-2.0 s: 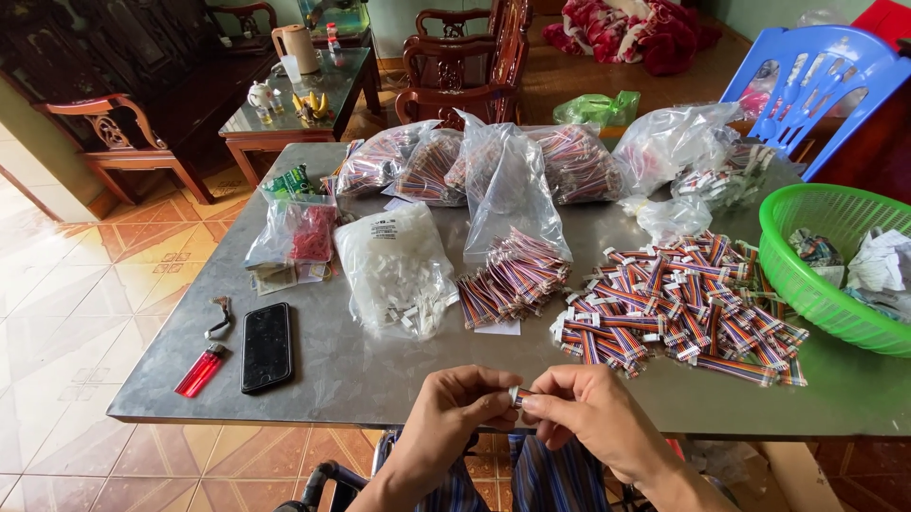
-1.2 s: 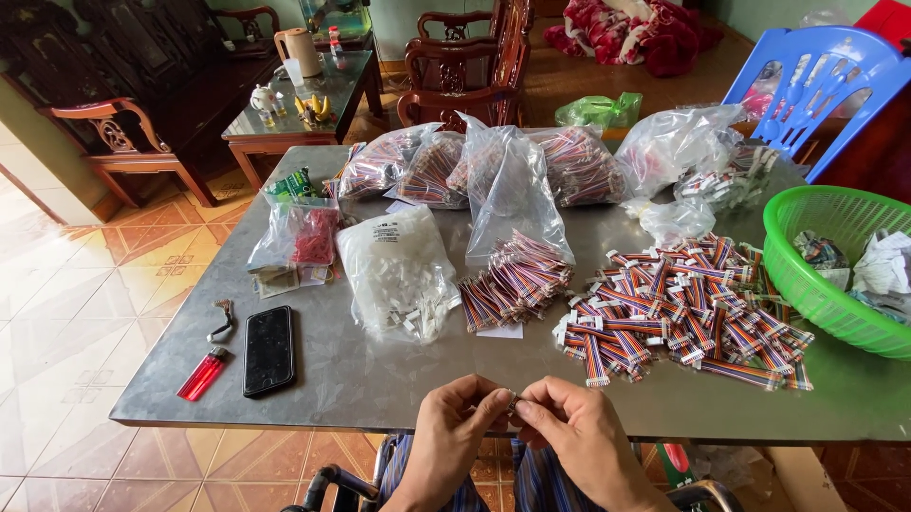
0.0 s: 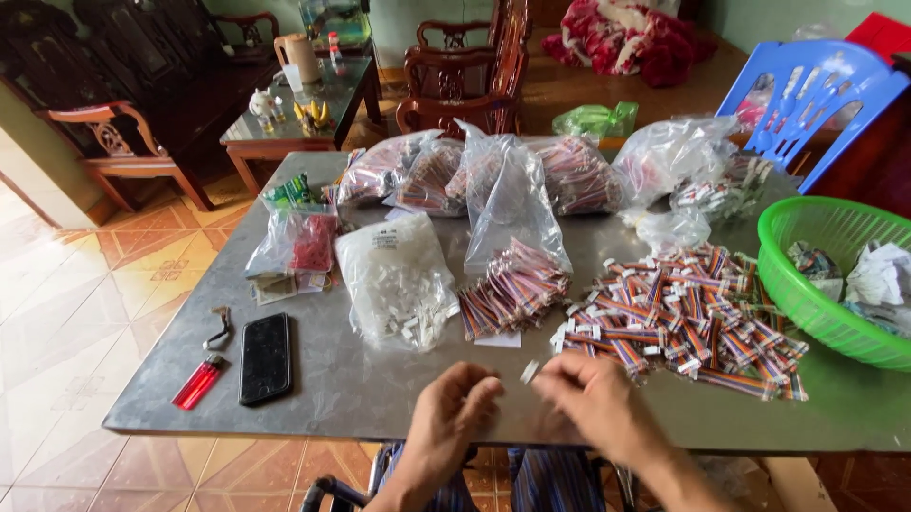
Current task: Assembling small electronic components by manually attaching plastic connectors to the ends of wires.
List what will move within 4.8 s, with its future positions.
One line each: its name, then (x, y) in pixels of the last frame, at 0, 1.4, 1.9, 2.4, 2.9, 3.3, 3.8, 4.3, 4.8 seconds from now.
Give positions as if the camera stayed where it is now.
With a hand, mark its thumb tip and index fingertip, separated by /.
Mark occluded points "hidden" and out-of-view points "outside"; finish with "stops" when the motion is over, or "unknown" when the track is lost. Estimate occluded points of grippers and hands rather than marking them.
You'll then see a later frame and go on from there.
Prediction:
multicolored ribbon cable: hidden (507, 328) (486, 335) (507, 369) (516, 414) (512, 423) (519, 425) (506, 405) (524, 405)
left hand: (497, 383)/(501, 388) (504, 342)/(525, 353) (497, 356)/(491, 362) (508, 397)/(508, 402) (518, 446)/(510, 452) (514, 417)/(507, 417) (525, 418)/(515, 427) (499, 393)/(500, 389) (427, 335)/(421, 338)
right hand: (537, 384)/(542, 403) (518, 348)/(519, 341) (557, 334)/(554, 344) (498, 393)/(496, 390) (507, 404)/(507, 409) (499, 423)/(495, 435) (512, 430)/(517, 451) (510, 407)/(505, 416) (523, 406)/(522, 425)

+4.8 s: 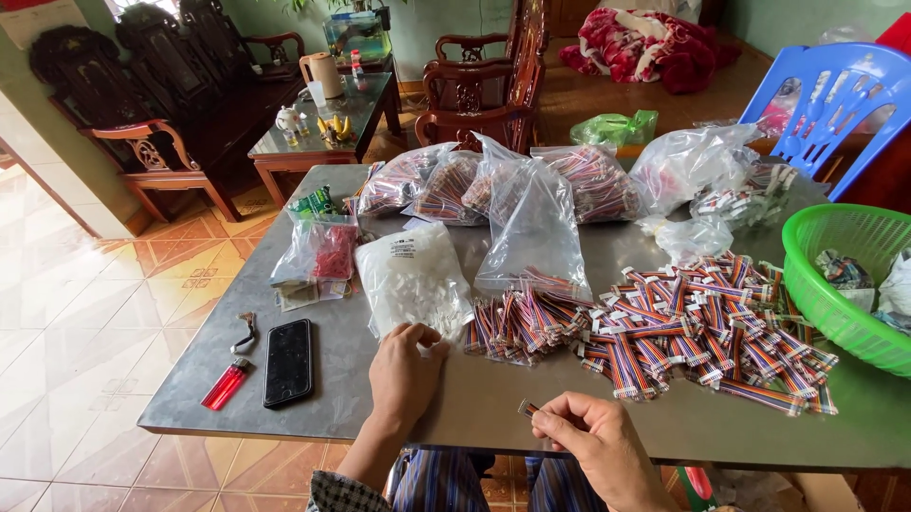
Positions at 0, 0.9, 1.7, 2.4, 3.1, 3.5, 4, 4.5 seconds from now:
multicolored ribbon cable: (538, 414) (547, 410) (550, 410) (558, 407) (551, 411) (544, 411) (546, 415) (551, 424)
small white plastic connector: hidden hidden hidden (477, 361) (518, 398) (526, 401) (528, 409) (535, 420)
left hand: (442, 342)/(437, 345) (441, 332)/(433, 336) (451, 335)/(445, 332) (473, 372)/(459, 362) (524, 403)/(519, 400) (520, 399)/(528, 392) (524, 407)/(532, 398) (530, 417)/(536, 406)
right hand: (538, 415)/(536, 433) (544, 411)/(542, 428) (552, 413)/(551, 431) (557, 409)/(554, 428) (549, 413)/(552, 430) (543, 416)/(542, 425) (544, 419)/(548, 432) (551, 422)/(562, 450)

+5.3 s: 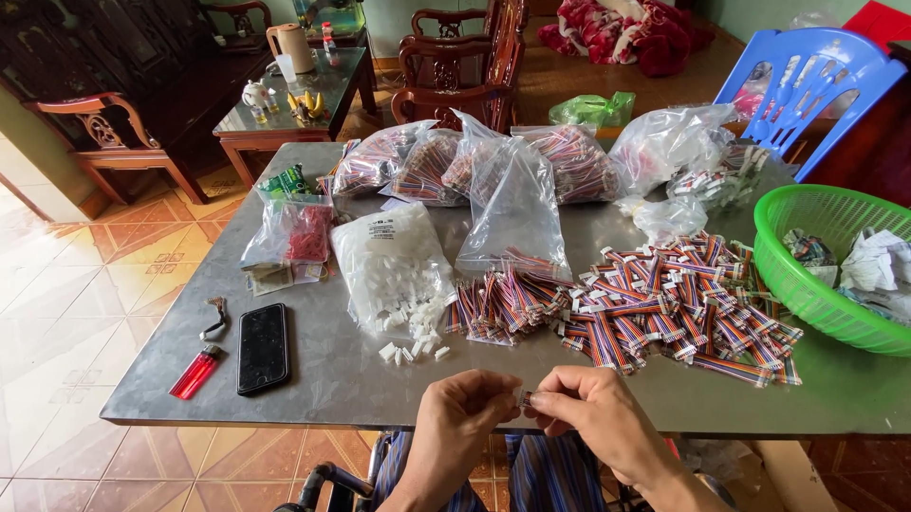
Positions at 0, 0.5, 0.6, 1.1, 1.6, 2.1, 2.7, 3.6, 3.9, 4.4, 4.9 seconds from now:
multicolored ribbon cable: (532, 402) (530, 401) (536, 401) (534, 404) (520, 401) (517, 404) (522, 401) hidden hidden (622, 353) (622, 353)
multicolored ribbon cable: hidden hidden hidden hidden hidden hidden hidden hidden (480, 306) (511, 366) (517, 403)
left hand: (519, 395)/(523, 388) (514, 399)/(521, 391) (515, 396)/(521, 390) (514, 400)/(519, 390) (502, 388)/(510, 404) (511, 397)/(511, 417) (511, 393)/(512, 411) (475, 314)/(472, 321) (483, 323)/(461, 317) (508, 403)/(487, 381) (516, 435)/(497, 401)
right hand: (533, 399)/(535, 417) (529, 399)/(543, 419) (527, 407)/(537, 421) (527, 405)/(532, 422) (514, 406)/(511, 420) (517, 404)/(518, 419) (515, 408)/(509, 423) (506, 359)/(506, 315) (516, 325)/(507, 308) (498, 392)/(496, 393) (508, 397)/(509, 398)

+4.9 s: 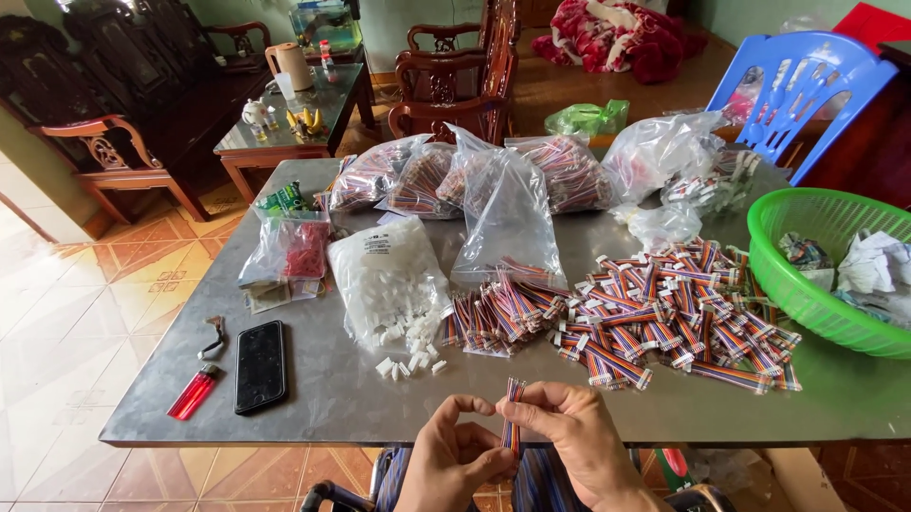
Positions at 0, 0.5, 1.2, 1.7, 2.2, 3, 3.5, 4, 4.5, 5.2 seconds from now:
small white plastic connector: hidden hidden hidden hidden hidden (494, 395) (497, 397) (499, 403) (505, 411) (506, 417)
left hand: (511, 449)/(493, 415) (503, 414)/(497, 423) (506, 419)/(495, 421) (516, 423)/(505, 432) (500, 408)/(500, 405) (495, 402)/(499, 390) (488, 390)/(498, 384) (495, 394)/(505, 388) (497, 412)/(509, 398) (504, 417)/(510, 409)
right hand: (503, 410)/(504, 411) (499, 434)/(488, 439) (508, 435)/(507, 449) (509, 440)/(516, 456) (502, 419)/(502, 428) (514, 406)/(507, 415) (516, 407)/(510, 417) (518, 411)/(516, 425) (520, 415)/(528, 441) (523, 418)/(532, 430)

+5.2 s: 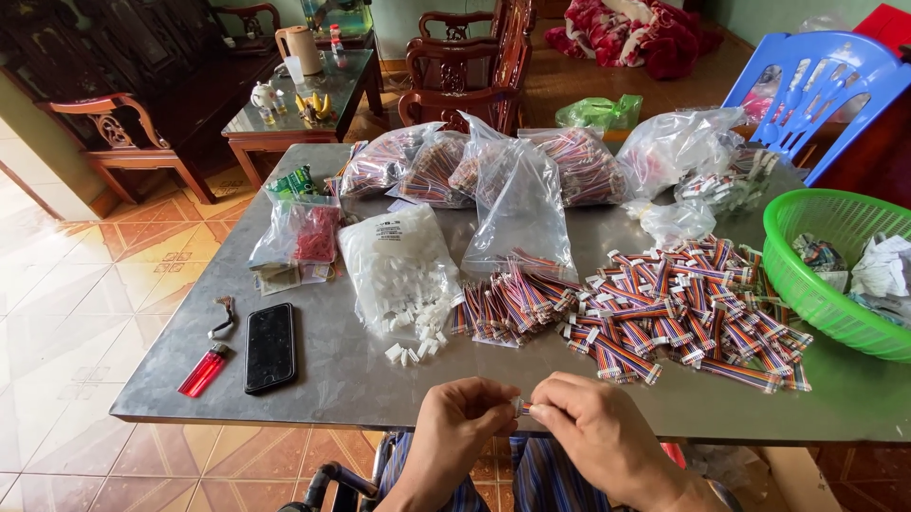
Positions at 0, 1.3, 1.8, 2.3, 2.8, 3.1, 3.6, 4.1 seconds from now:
multicolored ribbon cable: (530, 408) (535, 401) (535, 399) (521, 403) (523, 401) (523, 398) (576, 343) hidden
small white plastic connector: (517, 405) (518, 396) (518, 394) (513, 394) (517, 393) (516, 388) (558, 336) hidden
left hand: (514, 405)/(520, 398) (516, 397)/(522, 388) (515, 395)/(520, 387) (508, 389)/(513, 403) (509, 387)/(513, 405) (512, 390)/(514, 409) (500, 363)/(509, 370) (502, 376)/(503, 370)
right hand: (534, 406)/(542, 419) (527, 408)/(534, 426) (525, 404)/(534, 423) (516, 403)/(514, 414) (518, 409)/(517, 420) (517, 403)/(509, 413) (564, 349)/(575, 371) (547, 292)/(543, 278)

